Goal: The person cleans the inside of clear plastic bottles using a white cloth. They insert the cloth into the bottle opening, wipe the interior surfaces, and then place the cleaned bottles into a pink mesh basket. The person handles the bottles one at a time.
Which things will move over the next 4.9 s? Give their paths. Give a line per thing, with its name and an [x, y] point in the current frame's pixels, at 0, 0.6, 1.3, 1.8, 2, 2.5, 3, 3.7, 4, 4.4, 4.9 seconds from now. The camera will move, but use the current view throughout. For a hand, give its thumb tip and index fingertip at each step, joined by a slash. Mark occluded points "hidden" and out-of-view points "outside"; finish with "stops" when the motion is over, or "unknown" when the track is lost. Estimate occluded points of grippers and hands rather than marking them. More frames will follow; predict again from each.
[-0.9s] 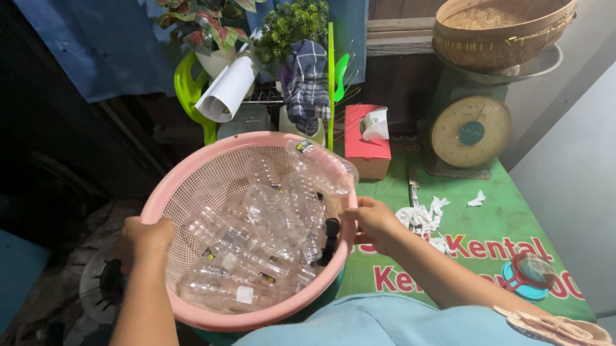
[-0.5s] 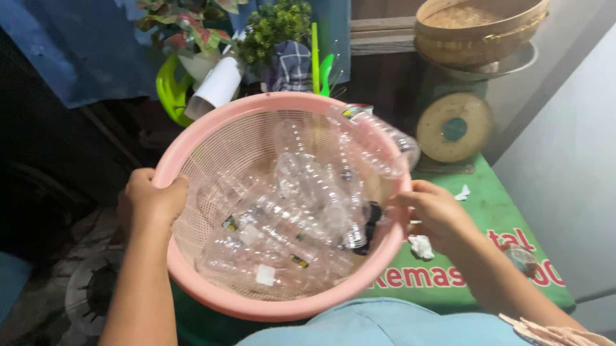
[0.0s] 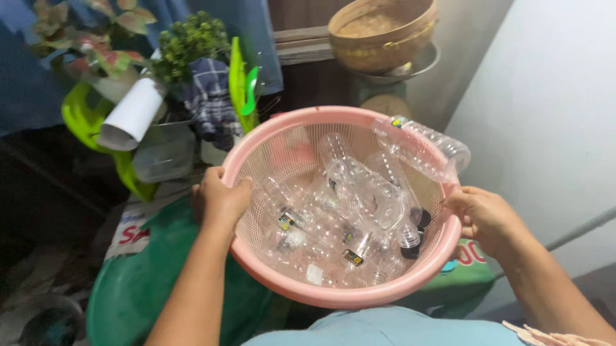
pink mesh basket with clear bottles: [341, 207] [384, 210] [384, 209] [384, 209] [384, 209] [384, 209] [384, 209] [384, 209] [384, 209] [384, 209] [364, 215]
left hand: [249, 181]/[219, 172] [303, 202]/[271, 190] [405, 166]/[393, 148] [424, 181]/[406, 163] [408, 199]/[401, 181] [370, 208]/[353, 194] [379, 189]/[354, 171] [388, 167]/[350, 125] [368, 170]/[339, 126] [372, 164]/[349, 124] [307, 195]/[270, 178]
right hand: [449, 203]/[442, 198] [473, 210]/[466, 205] [436, 164]/[425, 139] [367, 204]/[354, 207] [383, 186]/[370, 185] [415, 241]/[415, 185] [408, 203]/[418, 156] [428, 166]/[443, 116] [406, 168]/[426, 124] [435, 174]/[465, 133] [488, 211]/[490, 196]

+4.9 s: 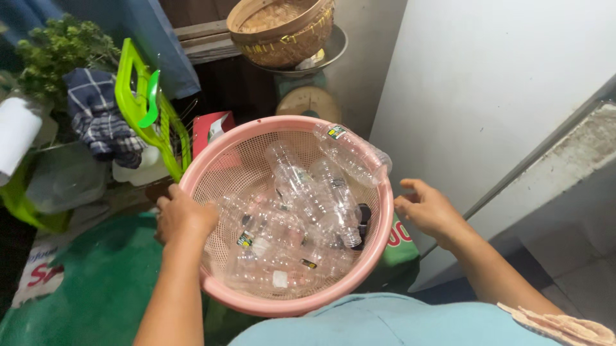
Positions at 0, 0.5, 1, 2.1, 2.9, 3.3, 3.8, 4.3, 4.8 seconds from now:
pink mesh basket with clear bottles: [287, 215] [304, 207] [304, 209] [281, 210] [262, 210] stops
small red strainer: hidden hidden hidden [385, 225] [385, 225] [385, 225] [385, 225] [382, 220] [424, 129]
round teal lid: hidden hidden hidden [387, 247] hidden hidden [378, 242] [391, 230] [416, 164]
left hand: [215, 205]/[175, 192] [213, 205]/[194, 193] [219, 208]/[190, 194] [341, 293]/[340, 252] [407, 216]/[406, 171] [385, 229]/[372, 202] [372, 231]/[352, 220] [385, 239]/[367, 225] [394, 184]/[388, 143]
right hand: [396, 200]/[402, 183] [404, 201]/[402, 194] [417, 204]/[408, 209] [398, 161]/[405, 143] [412, 187]/[430, 144] [401, 219]/[414, 193] [378, 225]/[376, 232] [379, 226]/[379, 227] [410, 158]/[409, 143]

